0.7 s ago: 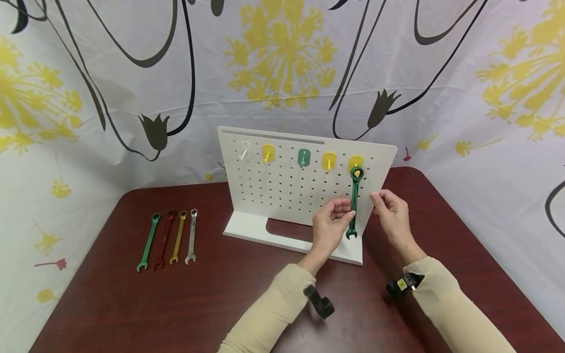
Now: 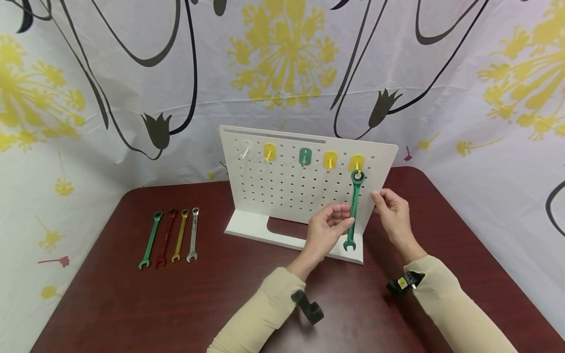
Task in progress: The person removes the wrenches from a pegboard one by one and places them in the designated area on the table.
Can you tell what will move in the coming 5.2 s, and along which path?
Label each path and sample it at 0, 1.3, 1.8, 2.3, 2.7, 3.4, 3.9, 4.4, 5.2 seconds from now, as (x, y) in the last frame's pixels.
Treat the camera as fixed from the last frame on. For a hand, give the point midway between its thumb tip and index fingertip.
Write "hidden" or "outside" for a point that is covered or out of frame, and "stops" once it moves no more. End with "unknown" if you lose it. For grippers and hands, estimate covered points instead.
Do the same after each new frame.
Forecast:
large green combination wrench: (354, 210) (355, 215) (355, 214) (344, 217) (324, 219) (275, 223) (241, 224) (208, 224) (163, 228)
left hand: (358, 214) (359, 218) (359, 216) (348, 221) (328, 224) (281, 227) (246, 226) (211, 225) (167, 227)

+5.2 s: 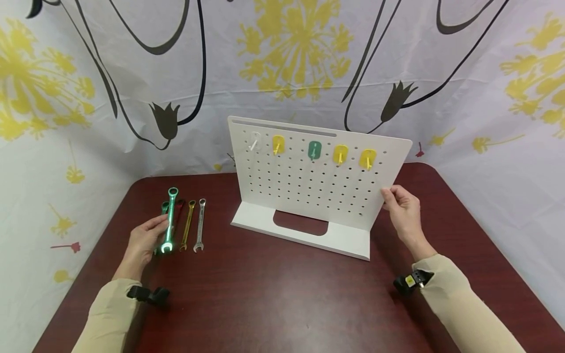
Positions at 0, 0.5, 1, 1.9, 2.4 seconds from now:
large green combination wrench: (170, 219) (151, 225) (146, 230) stops
left hand: (174, 218) (157, 223) (152, 228) (148, 230) (147, 231)

